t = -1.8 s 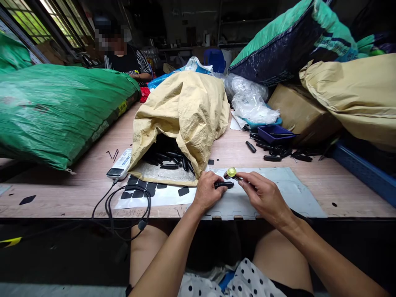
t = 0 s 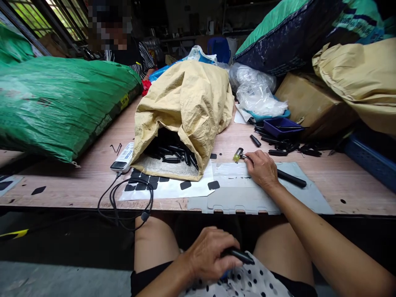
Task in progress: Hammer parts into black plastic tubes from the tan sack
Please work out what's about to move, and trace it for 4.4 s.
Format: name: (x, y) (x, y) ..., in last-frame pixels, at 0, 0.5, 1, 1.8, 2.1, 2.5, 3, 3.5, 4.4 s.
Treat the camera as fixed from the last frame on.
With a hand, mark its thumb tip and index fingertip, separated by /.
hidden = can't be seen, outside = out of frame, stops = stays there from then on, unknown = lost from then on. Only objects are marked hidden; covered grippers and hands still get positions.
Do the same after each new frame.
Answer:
small hammer with yellow tip and black handle: (271, 170) (271, 169) (271, 168) (271, 168) (271, 169) (273, 168) (258, 190) (259, 191) (267, 171)
black plastic tube: hidden hidden hidden (176, 163) (223, 178) stops
left hand: (241, 262)/(241, 252) (212, 233)/(214, 233) (211, 206)/(214, 208) (181, 165)/(179, 164) (221, 182)/(221, 180) (220, 180)/(220, 176) stops
right hand: (247, 159)/(245, 156) (247, 159)/(245, 156) (247, 159)/(246, 156) (247, 159)/(246, 156) (247, 159)/(246, 156) (249, 155)/(246, 153) (232, 177)/(224, 169) (233, 177)/(226, 169) (244, 159)/(242, 155)

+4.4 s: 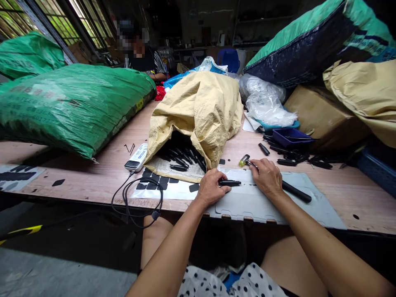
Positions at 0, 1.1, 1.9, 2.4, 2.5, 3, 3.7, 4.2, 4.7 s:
small hammer with yellow tip and black handle: (275, 181) (274, 180) (275, 180) (275, 180) (275, 180) (277, 178) (265, 202) (275, 199) (273, 175)
black plastic tube: (178, 168) (178, 168) (182, 168) (229, 184) (229, 183) (228, 183) stops
left hand: (229, 188)/(227, 182) (224, 241)/(222, 238) (181, 171)/(180, 168) (229, 186)/(230, 181) (229, 186)/(230, 180) (229, 185)/(228, 180) stops
right hand: (252, 167)/(250, 162) (251, 166)/(250, 163) (252, 166)/(250, 163) (252, 166)/(250, 164) (252, 166)/(250, 164) (254, 162)/(251, 160) (239, 184)/(231, 178) (250, 180)/(243, 174) (252, 161)/(250, 157)

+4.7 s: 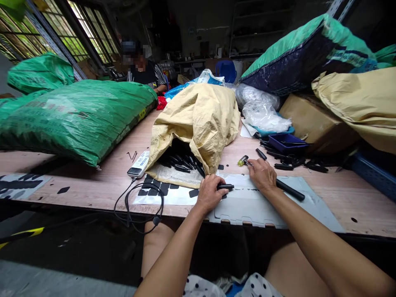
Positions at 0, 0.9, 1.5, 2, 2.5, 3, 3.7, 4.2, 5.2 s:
small hammer with yellow tip and black handle: (271, 179) (271, 178) (272, 178) (272, 179) (272, 178) (272, 178) (265, 204) (276, 206) (278, 183)
black plastic tube: hidden hidden hidden (190, 169) (229, 187) stops
right hand: (250, 166)/(248, 162) (250, 165)/(250, 163) (250, 165)/(250, 164) (250, 165)/(250, 164) (250, 165)/(250, 164) (251, 164)/(250, 162) (241, 186)/(232, 179) (250, 185)/(242, 178) (255, 169)/(254, 167)

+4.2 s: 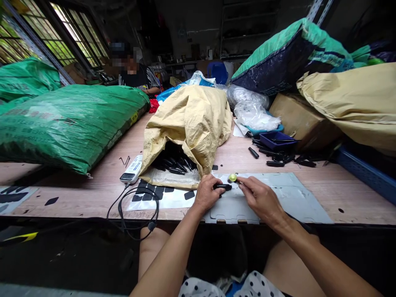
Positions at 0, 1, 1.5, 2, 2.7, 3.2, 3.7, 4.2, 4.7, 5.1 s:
small hammer with yellow tip and black handle: (268, 202) (270, 180) (271, 179) (271, 180) (271, 179) (272, 180) (271, 180) (272, 180) (261, 196) (263, 196)
black plastic tube: (222, 187) (222, 187) (238, 269) hidden hidden hidden hidden hidden hidden hidden
black plastic tube: (176, 172) (176, 172) (176, 172) (176, 172) (176, 172) (222, 189) (226, 185) stops
left hand: (223, 189)/(223, 186) (225, 188)/(224, 184) (241, 280)/(241, 270) (227, 246)/(233, 238) (174, 175)/(177, 170) (222, 192)/(222, 187) (226, 187)/(224, 180) (225, 187)/(223, 183) stops
right hand: (243, 183)/(236, 177) (248, 167)/(248, 165) (248, 167)/(248, 165) (249, 167)/(248, 165) (249, 167)/(248, 166) (249, 167)/(248, 166) (248, 167)/(248, 165) (250, 166)/(248, 163) (236, 180)/(229, 174) (238, 180)/(230, 174)

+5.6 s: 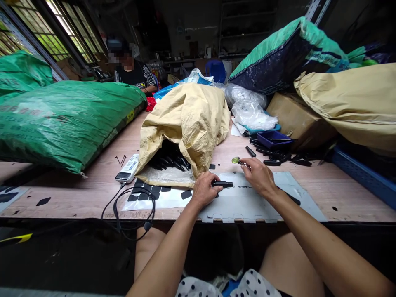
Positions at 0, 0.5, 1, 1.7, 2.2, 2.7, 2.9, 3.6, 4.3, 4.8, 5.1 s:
small hammer with yellow tip and black handle: (267, 181) (266, 179) (267, 178) (266, 178) (267, 178) (266, 178) (266, 178) (266, 178) (266, 178) (267, 175) (262, 189)
black plastic tube: hidden hidden hidden hidden hidden hidden (175, 166) (224, 187) (223, 183) stops
left hand: (220, 186)/(220, 183) (223, 186)/(222, 182) (221, 187)/(221, 183) (224, 262)/(226, 252) (224, 266)/(222, 258) (180, 165)/(175, 167) (180, 167)/(174, 170) (223, 190)/(224, 186) (224, 186)/(223, 182) stops
right hand: (244, 165)/(240, 161) (244, 167)/(243, 163) (244, 167)/(243, 164) (244, 167)/(243, 164) (244, 167)/(244, 165) (244, 167)/(243, 165) (244, 167)/(243, 165) (244, 167)/(243, 164) (244, 167)/(243, 164) (247, 162)/(243, 158) (239, 170)/(233, 166)

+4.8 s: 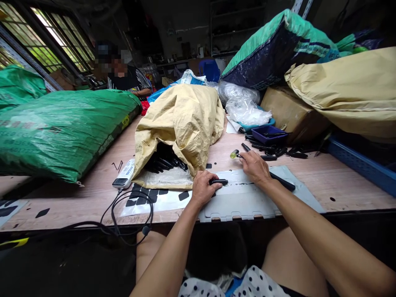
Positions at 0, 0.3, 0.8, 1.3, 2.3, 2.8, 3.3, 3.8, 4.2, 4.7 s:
small hammer with yellow tip and black handle: (263, 170) (257, 185) (254, 196) (263, 192) (264, 176) stops
black plastic tube: (218, 182) (218, 182) (216, 182) (218, 182) (217, 182) (221, 190) hidden hidden hidden hidden
black plastic tube: hidden hidden hidden hidden hidden hidden hidden hidden (177, 164) (168, 166)
left hand: (220, 184)/(219, 180) (221, 184)/(219, 180) (220, 183)/(219, 182) (220, 184)/(219, 181) (218, 185)/(217, 181) (225, 196)/(224, 192) (222, 240)/(223, 235) (216, 257)/(216, 257) (182, 160)/(181, 161) (175, 162)/(171, 164)
right hand: (242, 159)/(238, 155) (233, 168)/(228, 164) (228, 181)/(221, 178) (236, 175)/(231, 171) (241, 166)/(239, 163) stops

